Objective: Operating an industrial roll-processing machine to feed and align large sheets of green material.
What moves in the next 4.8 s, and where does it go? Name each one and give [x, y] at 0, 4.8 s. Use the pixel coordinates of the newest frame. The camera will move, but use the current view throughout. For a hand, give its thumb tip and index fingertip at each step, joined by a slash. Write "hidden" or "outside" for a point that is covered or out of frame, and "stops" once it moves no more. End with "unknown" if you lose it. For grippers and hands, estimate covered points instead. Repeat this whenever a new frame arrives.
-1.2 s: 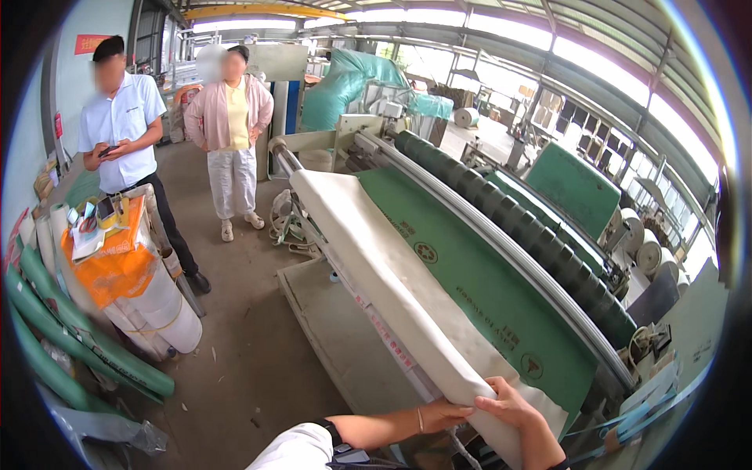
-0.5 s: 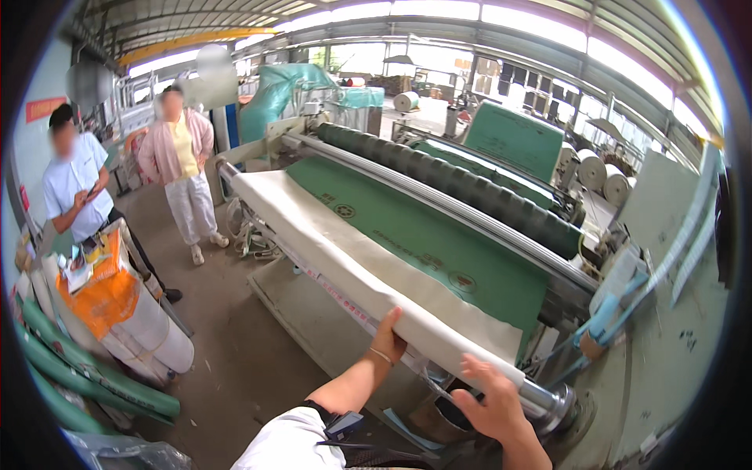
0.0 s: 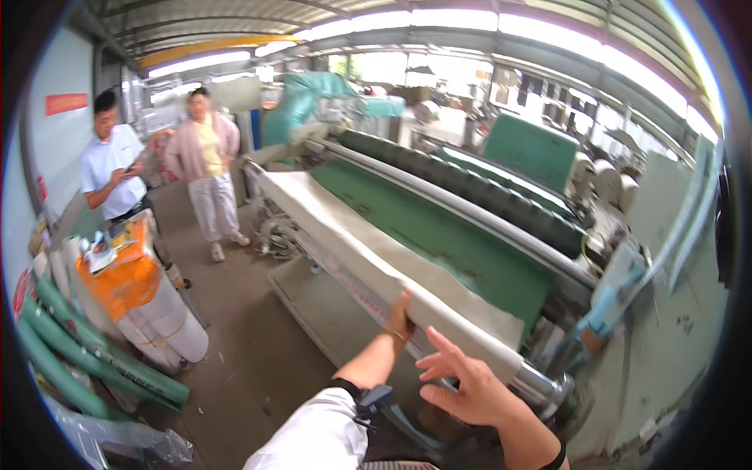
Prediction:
green and white sheet roll: [370, 273] [373, 289]
left hand: [401, 289]/[409, 287] [329, 382]/[322, 378]

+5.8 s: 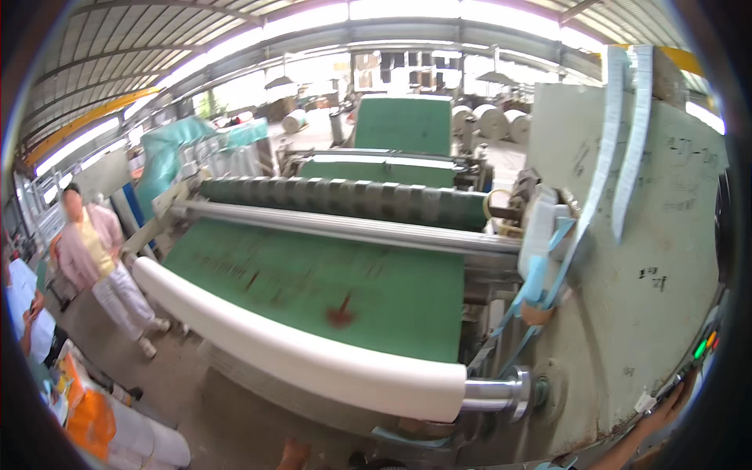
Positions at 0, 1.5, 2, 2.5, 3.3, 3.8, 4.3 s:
left hand: [311, 445]/[289, 440] [308, 450]/[285, 449] [304, 452]/[275, 448] [229, 365]/[203, 353] [326, 397]/[311, 370] [235, 390]/[225, 362] [222, 302]/[224, 287]

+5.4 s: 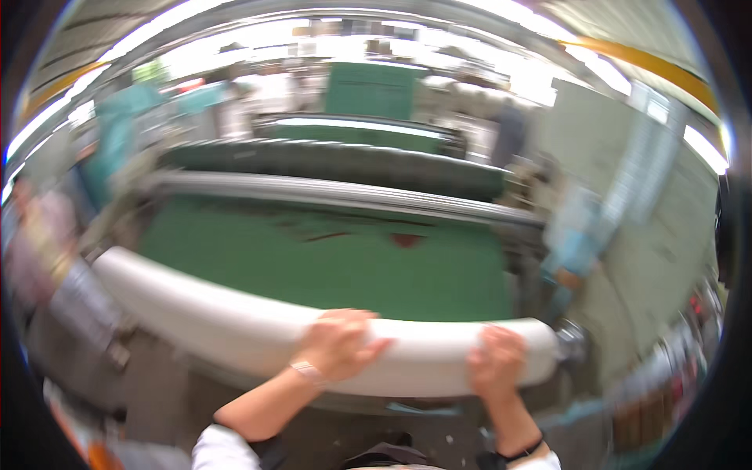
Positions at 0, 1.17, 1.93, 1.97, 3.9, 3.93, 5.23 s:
green and white sheet roll: [329, 345] [341, 354] [341, 354] [341, 354] [323, 358] [317, 357] [289, 368]
left hand: [389, 341]/[372, 320] [576, 210]/[564, 217] [575, 233]/[558, 233] [581, 230]/[566, 230] [231, 305]/[226, 290] [231, 308]/[226, 289] [127, 319]/[142, 317]
right hand: [478, 351]/[487, 333] [589, 256]/[595, 254] [595, 251]/[610, 237] [598, 244]/[616, 228] [455, 364]/[443, 359] [457, 366]/[445, 361] [531, 411]/[529, 396]

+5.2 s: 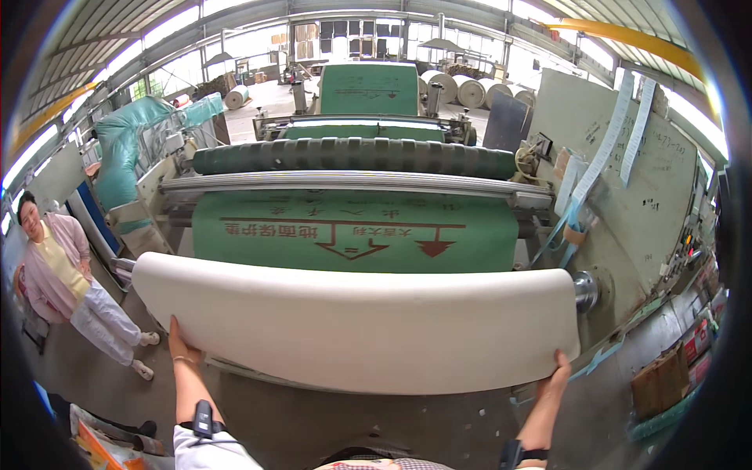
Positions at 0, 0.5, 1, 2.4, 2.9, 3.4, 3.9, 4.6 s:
green and white sheet roll: [358, 327] [339, 362] [431, 311] [343, 318] [335, 312] [296, 296] [364, 321] [231, 300]
small white sticker: hidden [554, 457] [620, 291] hidden hidden hidden [502, 326] [456, 325]
small white sticker: hidden hidden hidden hidden hidden hidden [459, 323] [370, 325]
left hand: [172, 319]/[186, 316] [187, 430]/[182, 422] [115, 212]/[116, 225] [420, 300]/[417, 334] [303, 313]/[337, 284] [302, 343]/[308, 296] [293, 321]/[328, 314] [269, 343]/[279, 315]
right hand: [561, 349]/[555, 338] [550, 450]/[560, 449] [568, 254]/[593, 275] [486, 358]/[508, 365] [517, 343]/[522, 349] [520, 298]/[544, 275] [460, 330]/[504, 323] [338, 327]/[356, 341]

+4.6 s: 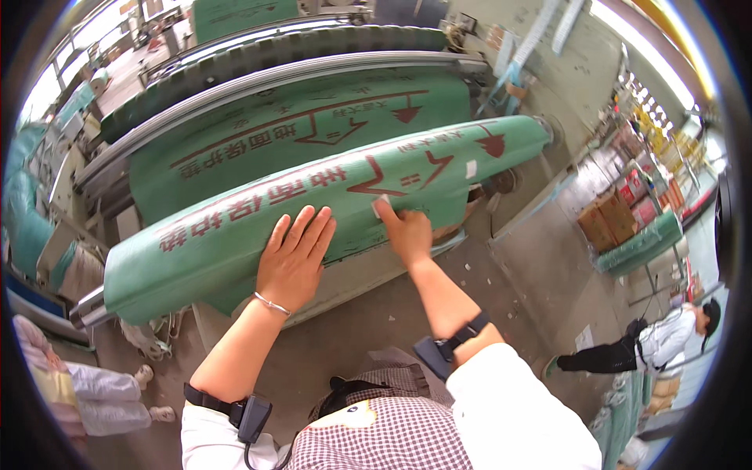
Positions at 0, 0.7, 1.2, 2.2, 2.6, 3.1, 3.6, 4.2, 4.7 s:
green and white sheet roll: [335, 206] [187, 256] [144, 273] [153, 373] [305, 362] [595, 422] outside hidden hidden
green printed sheet with white backing: [300, 129] [300, 129] [300, 129] [300, 129] [300, 129] [300, 129] [300, 129] [300, 129] [342, 144]
small white sticker: [381, 207] [400, 208] [400, 208] hidden hidden hidden hidden hidden hidden
left hand: [318, 269]/[327, 223] [275, 396]/[271, 403] [209, 337]/[203, 324] [158, 384]/[173, 378] [291, 372]/[319, 386] [402, 317]/[394, 315] [473, 340]/[469, 339] [378, 310]/[376, 312] [316, 368]/[315, 368]

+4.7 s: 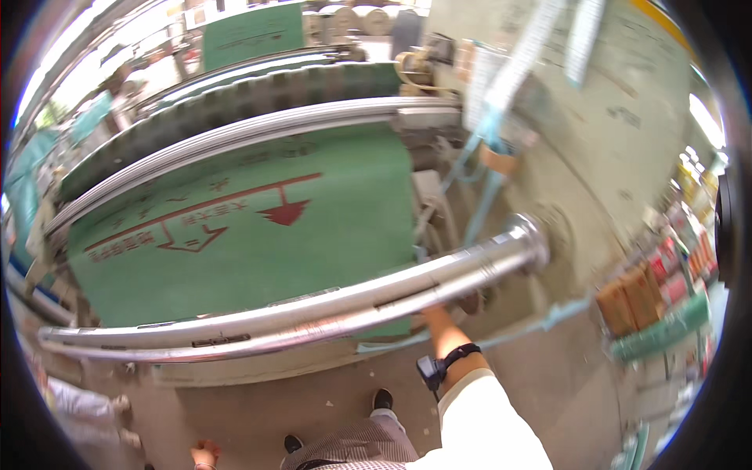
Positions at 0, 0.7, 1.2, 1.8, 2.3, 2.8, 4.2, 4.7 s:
green printed sheet with white backing: [253, 229] [272, 299] [202, 306] [228, 265] [236, 268] [244, 266] [218, 259] [212, 261]
left hand: [206, 440]/[206, 439] [198, 415]/[214, 416] unknown
right hand: [407, 294]/[412, 285] [535, 355]/[531, 352] [513, 249]/[504, 232] [519, 210]/[514, 179] [651, 219]/[655, 201] [407, 318]/[398, 286] [559, 254]/[560, 220] unknown

